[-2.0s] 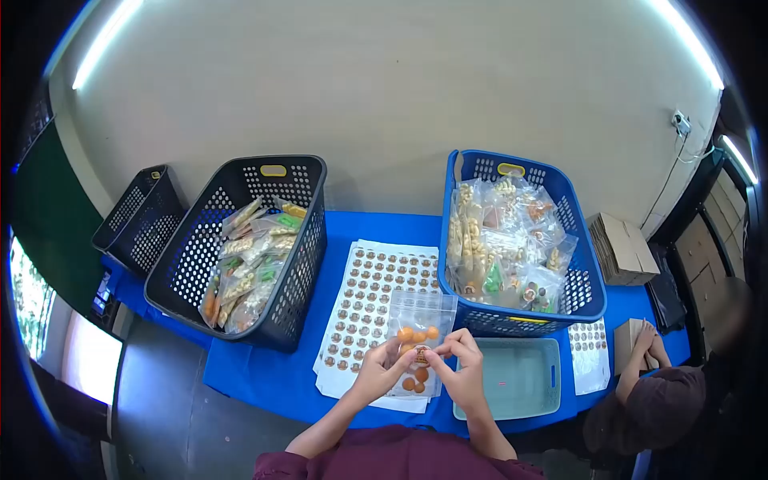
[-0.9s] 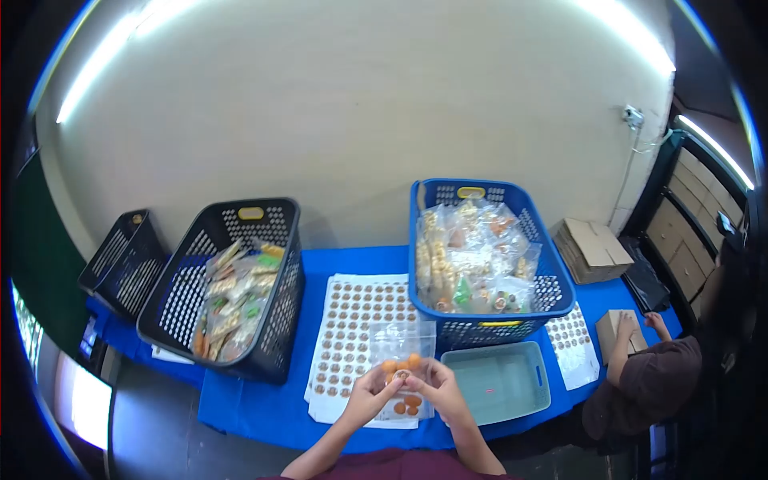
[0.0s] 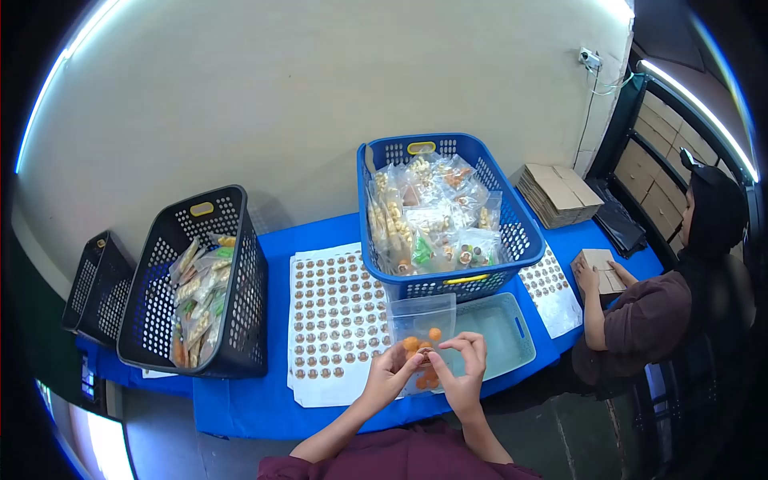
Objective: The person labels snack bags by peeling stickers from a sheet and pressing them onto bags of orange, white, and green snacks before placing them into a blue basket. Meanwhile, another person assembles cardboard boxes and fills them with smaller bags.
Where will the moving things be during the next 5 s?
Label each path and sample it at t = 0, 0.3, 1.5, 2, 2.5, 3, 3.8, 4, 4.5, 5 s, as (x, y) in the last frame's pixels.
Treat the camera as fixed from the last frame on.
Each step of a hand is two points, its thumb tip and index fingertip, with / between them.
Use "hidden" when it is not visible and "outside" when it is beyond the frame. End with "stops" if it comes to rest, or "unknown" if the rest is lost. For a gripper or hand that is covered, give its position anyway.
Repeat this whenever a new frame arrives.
clear bag of orange snacks: (422, 343) (398, 342) (370, 330) (378, 335) (384, 348) (392, 355) (394, 356) (395, 359) (374, 364) (367, 365)
round brown sticker: (425, 352) (403, 358) (376, 336) (383, 344) (385, 354) (393, 361) (392, 361) (395, 363) (376, 370) (369, 374)
left hand: (418, 358)/(418, 342) (394, 357)/(396, 343) (369, 340)/(372, 327) (373, 346)/(379, 334) (375, 353)/(383, 345) (387, 363)/(391, 353) (385, 368)/(388, 363) (391, 364)/(395, 363) (371, 363)/(373, 359) (362, 368)/(363, 358)
right hand: (438, 354)/(448, 347) (413, 360)/(416, 360) (388, 334)/(393, 325) (389, 340)/(388, 329) (396, 348)/(392, 340) (399, 352)/(399, 354) (402, 360)/(401, 355) (401, 360)/(401, 358) (382, 366)/(382, 361) (377, 375)/(375, 366)

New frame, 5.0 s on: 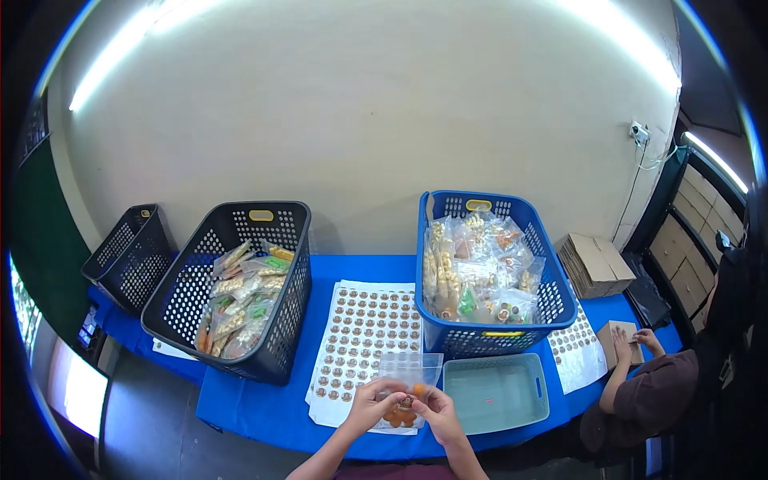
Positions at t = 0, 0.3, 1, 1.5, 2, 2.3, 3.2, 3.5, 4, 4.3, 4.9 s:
clear bag of orange snacks: (406, 392) (410, 386) (377, 387) (331, 355) (394, 425) (408, 394) (334, 367) (311, 379) (414, 359) (434, 367) (451, 326)
round brown sticker: (406, 401) (404, 396) hidden hidden hidden hidden hidden hidden (417, 364) (437, 371) (458, 339)
left hand: (401, 394)/(402, 386) (387, 362)/(392, 368) (380, 362)/(379, 367) (310, 319)/(320, 331) (408, 377)/(411, 374) (409, 385)/(405, 385) (305, 338)/(312, 349) (289, 335)/(303, 354) (388, 366)/(399, 360) (427, 383)/(433, 386) (451, 360)/(452, 364)
right hand: (413, 403)/(413, 394) (413, 402)/(416, 385) (391, 388)/(399, 390) (412, 419)/(417, 417) (422, 407)/(428, 403) (415, 388)/(422, 389) (369, 399)/(379, 401) (388, 396)/(384, 405) (431, 393)/(437, 401) (452, 409)/(445, 413) (498, 422)/(493, 422)

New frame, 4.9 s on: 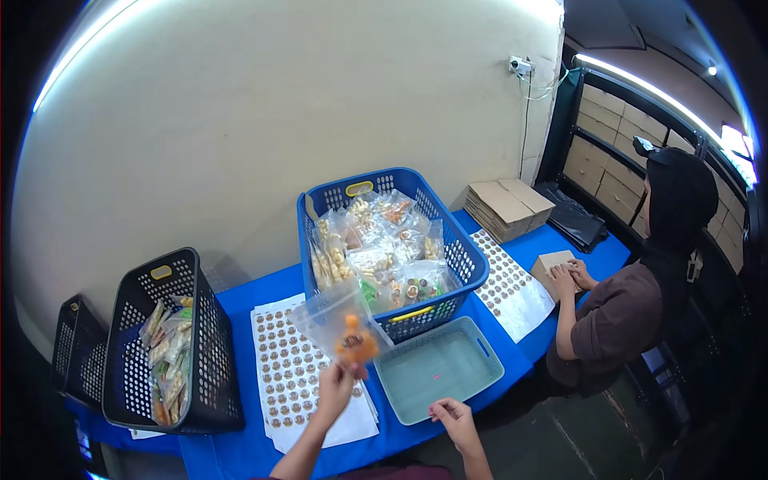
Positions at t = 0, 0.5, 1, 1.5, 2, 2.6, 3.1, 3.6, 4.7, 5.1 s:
clear bag of orange snacks: (342, 329) (384, 272) hidden hidden hidden hidden hidden hidden hidden hidden
clear bag of white snacks: hidden hidden hidden hidden hidden (190, 404) (178, 390) (163, 371) (128, 377) (132, 377)
left hand: (354, 364)/(358, 366) (378, 288)/(383, 288) (252, 391)/(251, 377) (121, 432)/(119, 427) (121, 351)/(123, 346) (190, 407)/(189, 399) (176, 376)/(166, 366) (148, 387)/(143, 367) (125, 383)/(130, 373) (131, 385)/(133, 375)
right hand: (435, 408)/(430, 409) (455, 415)/(453, 414) (420, 394)/(422, 402) (317, 365)/(319, 373) (295, 372)/(296, 379) (273, 403)/(274, 409) (283, 418)/(284, 421) (210, 429)/(208, 406) (310, 427)/(316, 413) (309, 431)/(310, 416)

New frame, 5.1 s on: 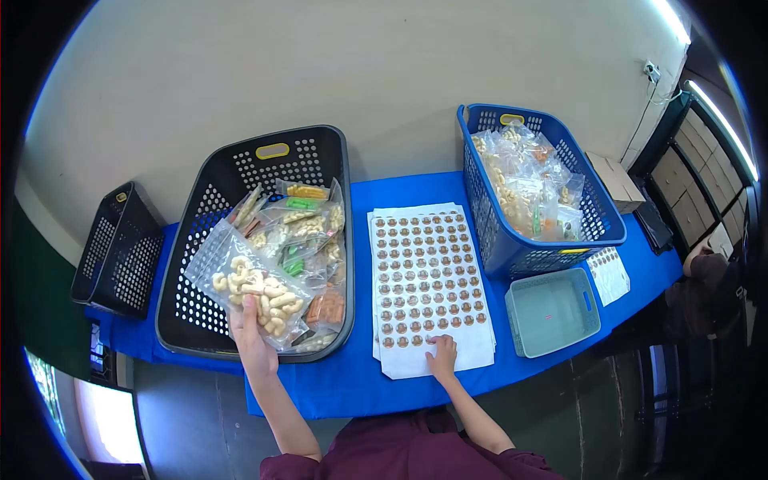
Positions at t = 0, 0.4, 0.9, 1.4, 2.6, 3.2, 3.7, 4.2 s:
clear bag of white snacks: (248, 284) (251, 285) (257, 286) (242, 291) (518, 287) (545, 293) (531, 287) (534, 286)
round brown sticker: (431, 340) (429, 339) (424, 348) (501, 337) (574, 301) (548, 302) (536, 293) (535, 291)
left hand: (249, 299)/(249, 280) (247, 299)/(248, 282) (253, 302)/(253, 284) (243, 304)/(233, 289) (521, 301)/(510, 285) (542, 303)/(525, 286) (532, 298)/(521, 283) (533, 295)/(526, 284)
right hand: (429, 355)/(436, 338) (429, 358)/(430, 343) (426, 360)/(423, 346) (506, 336)/(509, 327) (579, 300)/(578, 295) (560, 299)/(561, 290) (545, 292)/(547, 282) (539, 289)/(536, 284)

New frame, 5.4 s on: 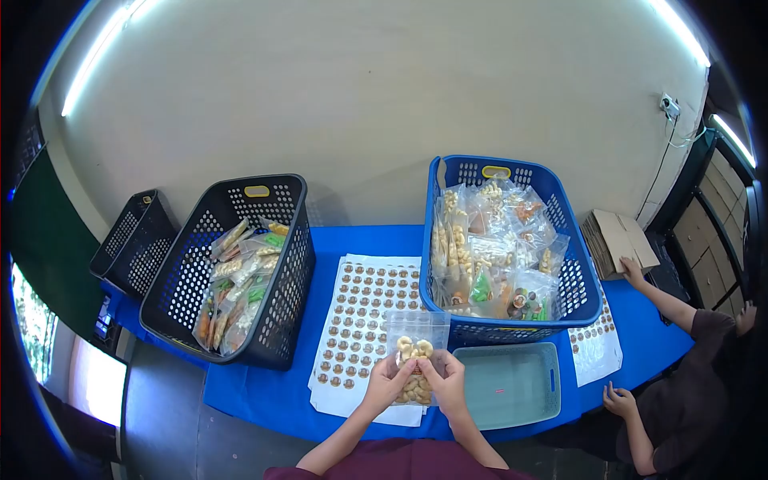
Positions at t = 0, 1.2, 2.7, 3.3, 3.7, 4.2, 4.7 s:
round brown sticker: hidden (424, 363) (419, 353) (415, 362) (413, 367) (409, 373) (423, 374)
left hand: (411, 361)/(415, 352) (414, 368)/(415, 370) (413, 356)/(414, 351) (405, 367)/(403, 358) (406, 375)/(406, 366) (406, 372)/(399, 372) (421, 387)/(415, 366)
right hand: (423, 360)/(423, 358) (431, 358)/(430, 358) (419, 363)/(426, 348) (413, 371)/(415, 361) (415, 373)/(417, 362) (417, 382)/(420, 362) (429, 366)/(429, 365)

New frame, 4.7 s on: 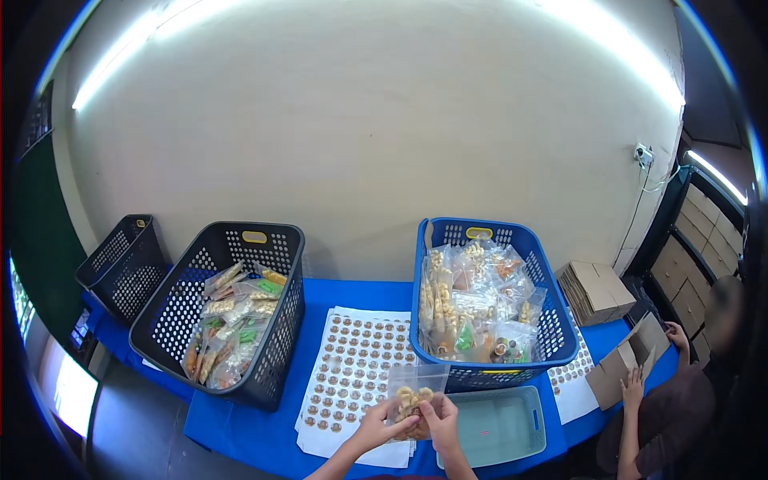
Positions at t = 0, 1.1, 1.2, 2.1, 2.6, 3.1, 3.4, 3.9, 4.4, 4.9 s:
clear bag of white snacks: (414, 403) (406, 395) (402, 402) (402, 435) (363, 429) (331, 417) (346, 445) (376, 443) (384, 446) (349, 427)
left hand: (415, 421)/(408, 404) (400, 389)/(390, 395) (395, 380)/(394, 380) (411, 418)/(410, 418) (360, 403)/(358, 406) (316, 380)/(321, 387) (377, 417)/(379, 420) (372, 435)/(373, 419) (393, 433)/(389, 431) (338, 401)/(339, 409)
right hand: (422, 403)/(422, 402) (407, 411)/(412, 397) (404, 415)/(409, 400) (417, 432)/(423, 428) (379, 449)/(385, 449) (396, 449)/(402, 431) (372, 463)/(375, 442) (393, 440)/(405, 439) (399, 438)/(407, 441) (367, 445)/(377, 445)

